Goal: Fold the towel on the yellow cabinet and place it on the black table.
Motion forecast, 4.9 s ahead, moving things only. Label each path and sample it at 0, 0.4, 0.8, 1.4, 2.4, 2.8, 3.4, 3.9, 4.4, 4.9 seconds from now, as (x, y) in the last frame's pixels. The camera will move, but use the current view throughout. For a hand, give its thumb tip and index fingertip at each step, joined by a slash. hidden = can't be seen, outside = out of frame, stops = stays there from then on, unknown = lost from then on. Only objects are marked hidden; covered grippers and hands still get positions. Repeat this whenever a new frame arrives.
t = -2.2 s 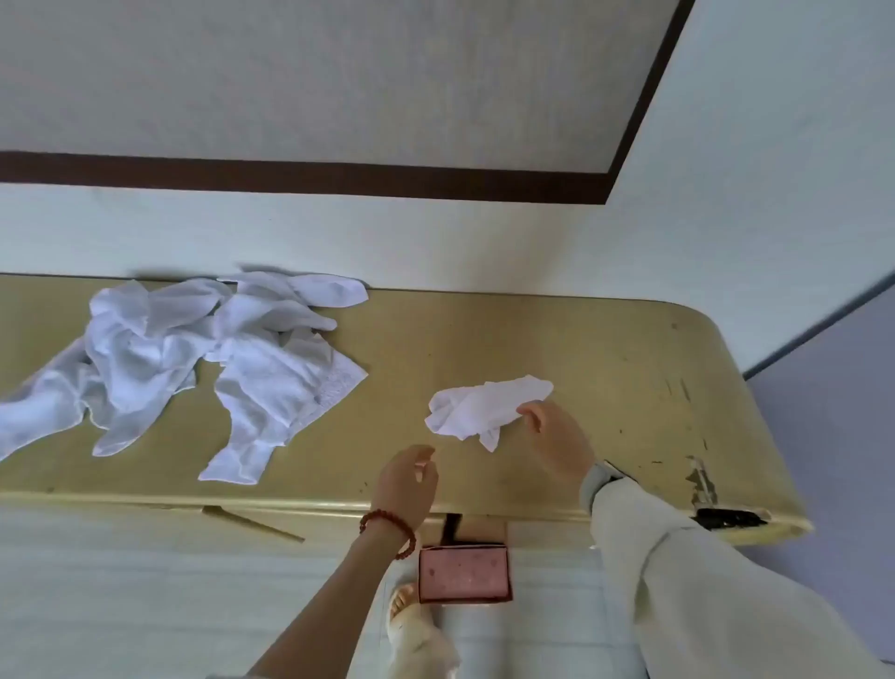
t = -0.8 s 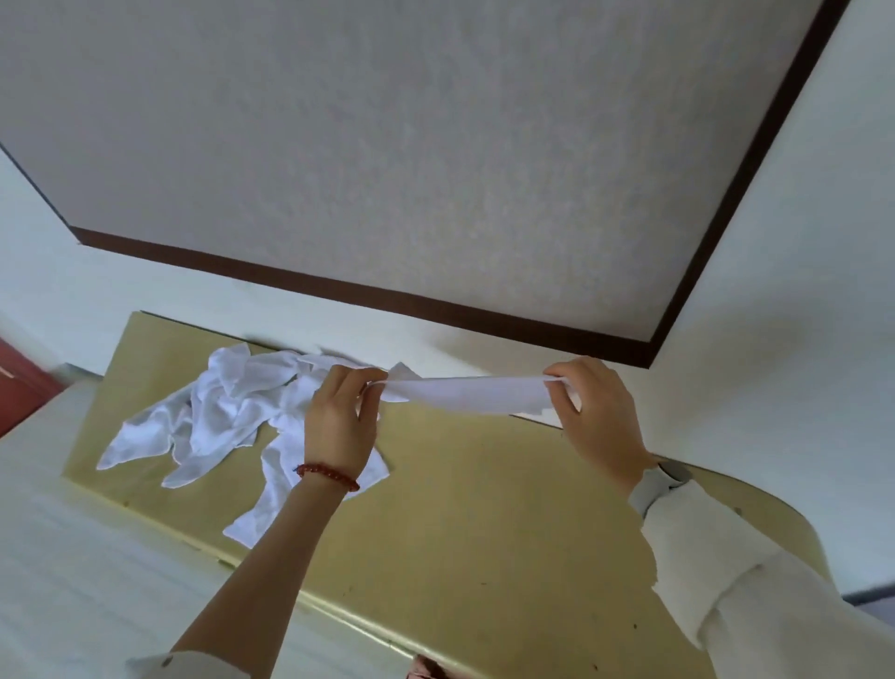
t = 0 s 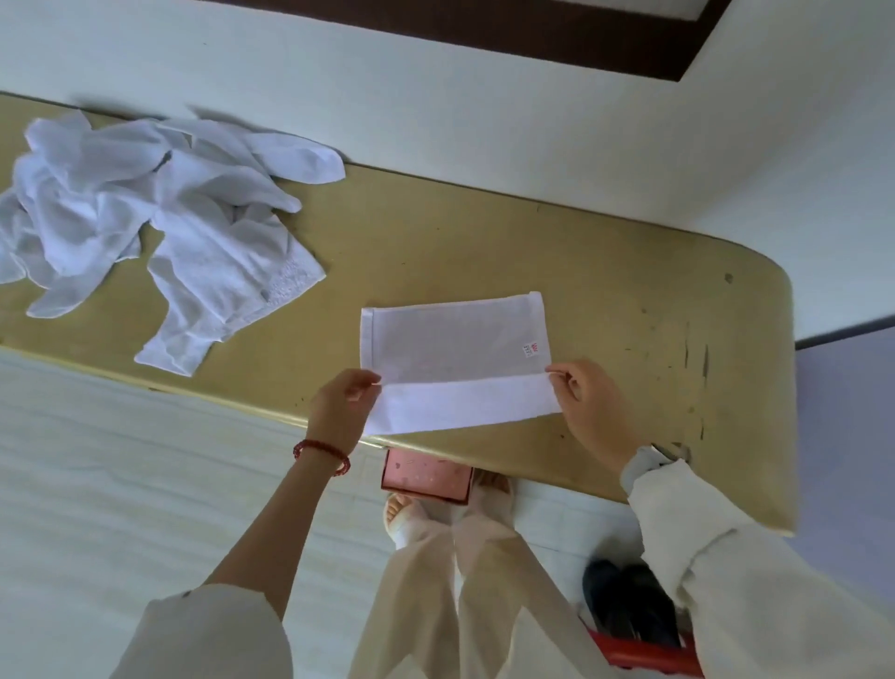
small white towel: (457, 364) (453, 343) (453, 340) (456, 338) (451, 336) (450, 336) (451, 336) (450, 335) (456, 333) (437, 352)
left hand: (372, 388)/(376, 382) (362, 308)/(365, 303) (367, 303)/(371, 299) (369, 294)/(373, 295) (421, 293)/(424, 302) (421, 297)/(429, 296) (438, 335)/(428, 306) (355, 356)/(350, 358) (358, 346)/(359, 347) (360, 273)/(368, 284)
right hand: (554, 372)/(547, 369) (536, 294)/(527, 291) (533, 298)/(526, 297) (537, 297)/(530, 292) (470, 294)/(466, 303) (467, 290)/(463, 290) (459, 332)/(463, 304) (459, 348)/(453, 333) (460, 354)/(454, 336) (423, 275)/(411, 255)

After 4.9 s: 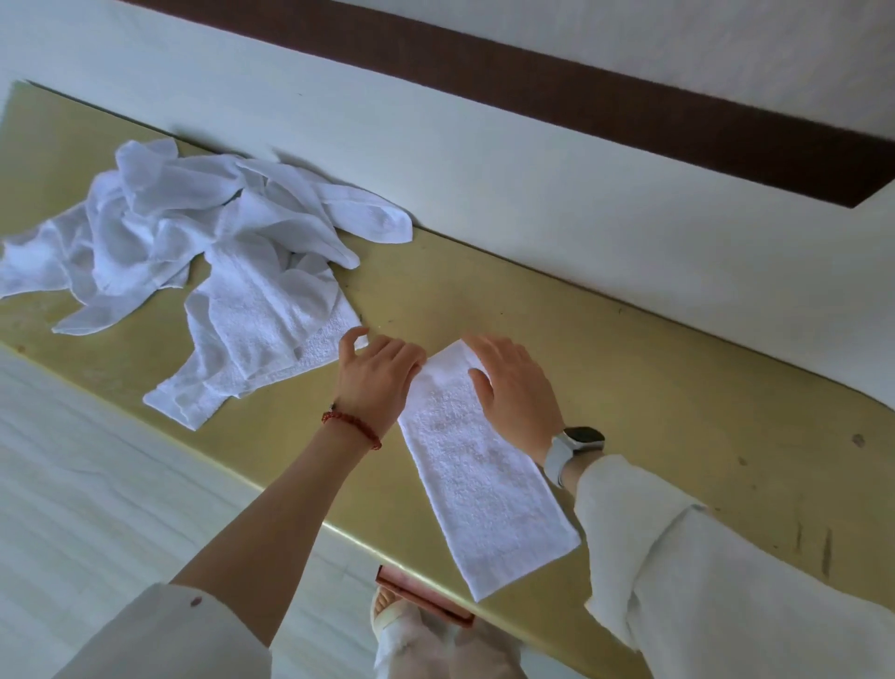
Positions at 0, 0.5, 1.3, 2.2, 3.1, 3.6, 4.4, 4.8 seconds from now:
small white towel: (478, 469) (468, 451) (466, 443) (471, 472) (477, 439) stops
left hand: (407, 353)/(412, 367) (398, 346)/(400, 344) (420, 442)/(425, 446) (462, 534)/(462, 533) (440, 495)/(449, 490) (450, 447)/(441, 416) (462, 424)/(456, 379) (468, 377)/(467, 367)
right hand: (477, 368)/(468, 342) (472, 320)/(453, 319) (514, 410)/(498, 407) (547, 505)/(529, 501) (539, 494)/(526, 480) (492, 440)/(492, 403) (486, 426)/(476, 388) (526, 438)/(509, 420)

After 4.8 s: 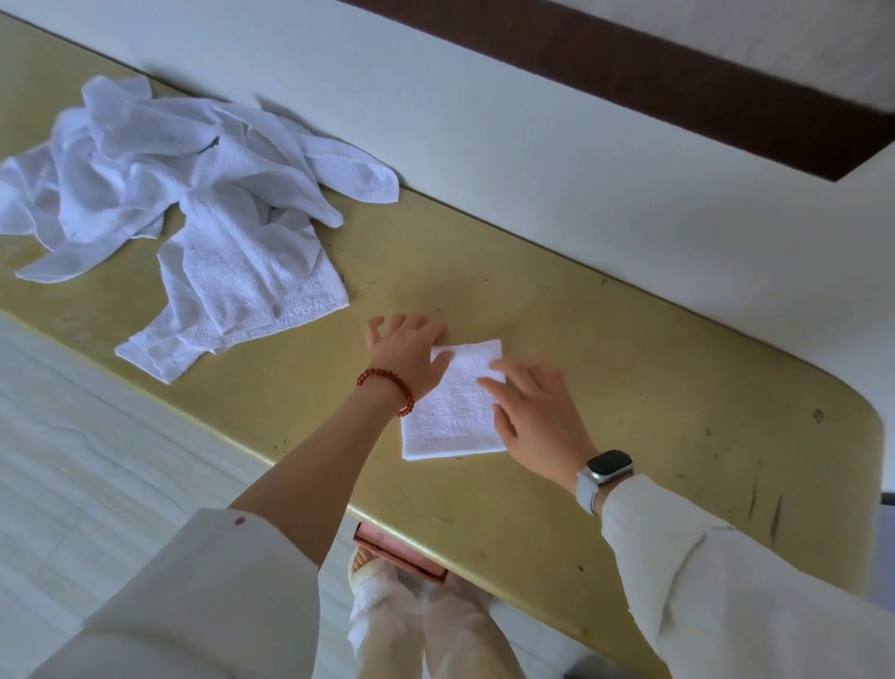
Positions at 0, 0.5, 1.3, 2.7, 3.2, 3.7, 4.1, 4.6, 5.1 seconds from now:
small white towel: (454, 400) (460, 414) (209, 430) hidden hidden hidden hidden hidden outside
left hand: (447, 342)/(447, 333) (460, 356)/(464, 345) (199, 454)/(199, 385) unknown
right hand: (500, 403)/(485, 385) (506, 387)/(499, 360) (187, 397)/(198, 400) unknown

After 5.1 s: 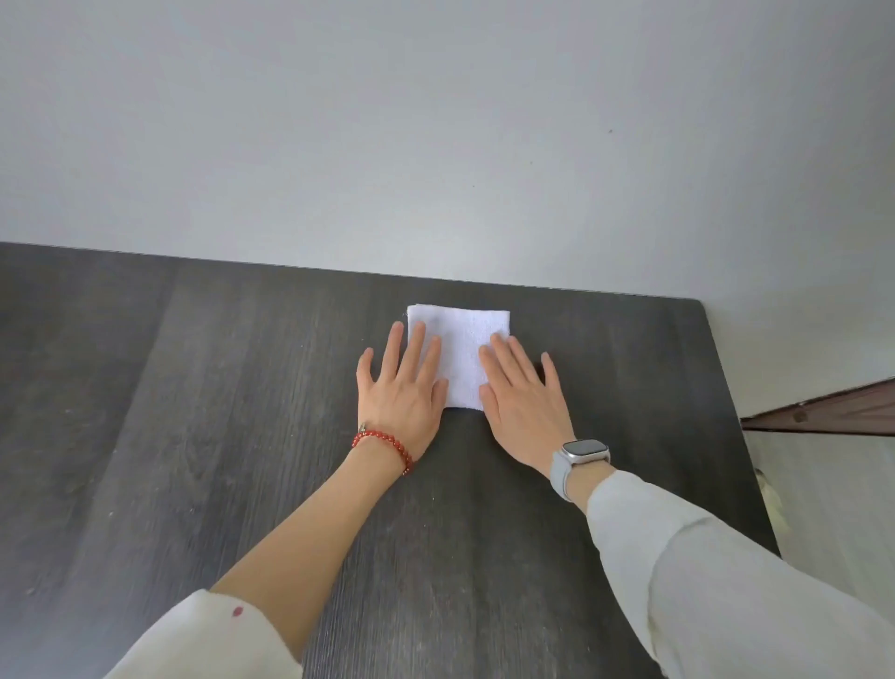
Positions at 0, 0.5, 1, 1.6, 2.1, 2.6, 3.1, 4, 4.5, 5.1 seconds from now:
left hand: (440, 373)/(433, 335) (505, 411)/(491, 376) outside unknown
right hand: (488, 383)/(487, 350) (623, 458)/(588, 428) unknown

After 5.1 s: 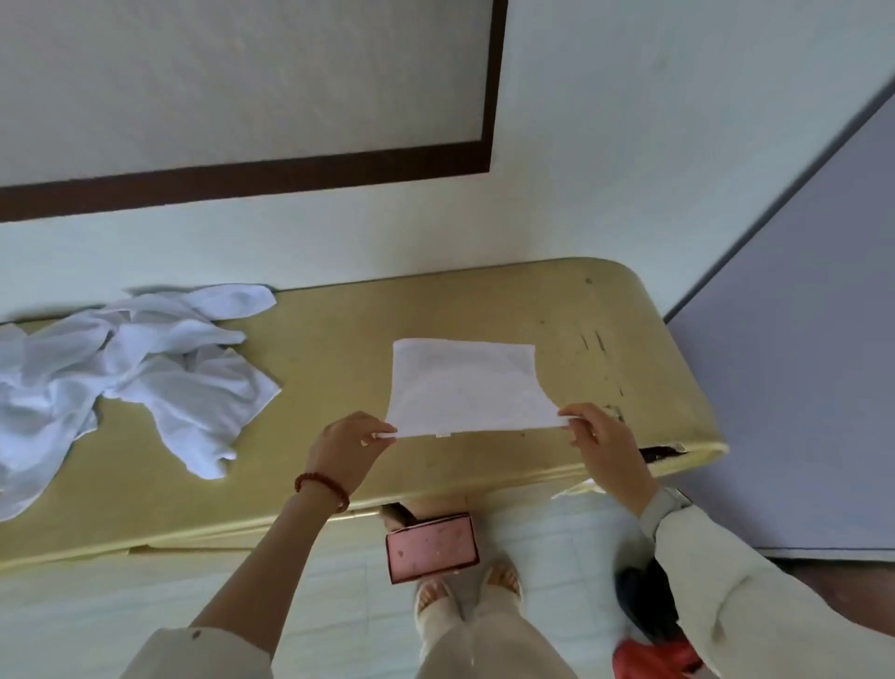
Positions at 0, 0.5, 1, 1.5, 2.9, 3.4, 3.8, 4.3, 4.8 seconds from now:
small white towel: (468, 389) (469, 408) (464, 389) (462, 390) (458, 390) (458, 391) (462, 387) (461, 387) (431, 403)
left hand: (390, 437)/(395, 433) (393, 416)/(402, 426) (391, 357)/(392, 355) (390, 353)/(394, 354) (429, 354)/(430, 360) (426, 349)/(431, 354) (443, 380)/(439, 371) (437, 386)/(432, 364) (391, 390)/(400, 373)
right hand: (576, 418)/(559, 415) (557, 405)/(554, 405) (532, 354)/(525, 354) (531, 358)/(526, 357) (472, 355)/(471, 358) (475, 354)/(471, 356) (475, 390)/(476, 367) (479, 382)/(480, 363) (457, 405)/(471, 425)

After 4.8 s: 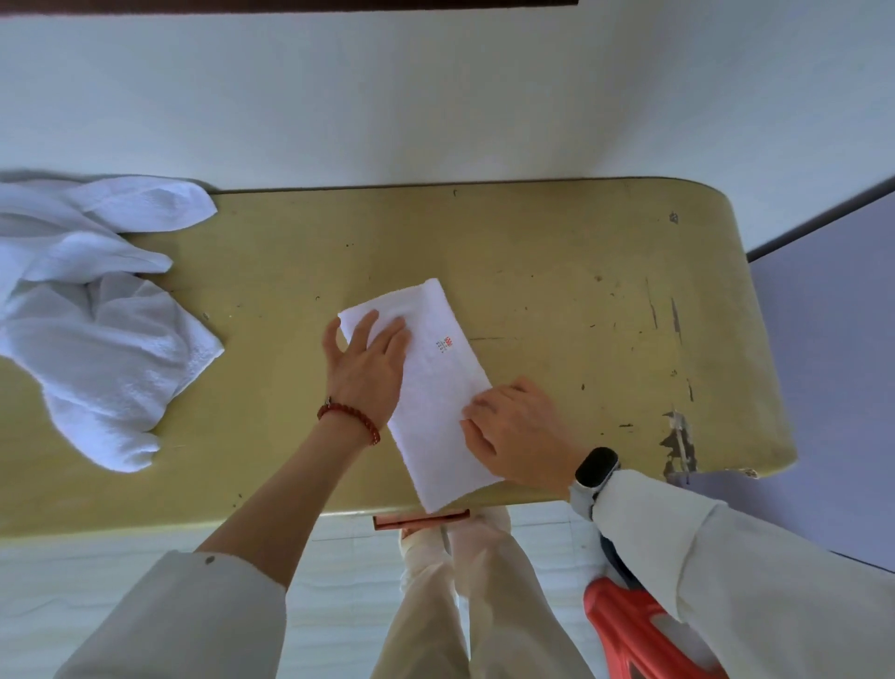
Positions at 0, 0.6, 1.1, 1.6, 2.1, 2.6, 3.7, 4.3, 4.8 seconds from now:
small white towel: (431, 395) (427, 397) (421, 393) (418, 334) (426, 366) (430, 370) (430, 374) (425, 375) (434, 374)
left hand: (378, 363)/(391, 341) (380, 356)/(374, 339) (372, 319)/(339, 268) (356, 259)/(358, 256) (383, 401)/(389, 395) (388, 414)/(394, 413) (379, 331)/(372, 314) (396, 361)/(393, 329) (404, 359)/(389, 316)
right hand: (467, 407)/(483, 429) (446, 281)/(441, 279) (436, 285)/(435, 284) (463, 249)/(464, 245) (482, 384)/(484, 382) (486, 405)/(488, 405) (418, 397)/(409, 356) (442, 359)/(439, 321) (470, 349)/(471, 317)

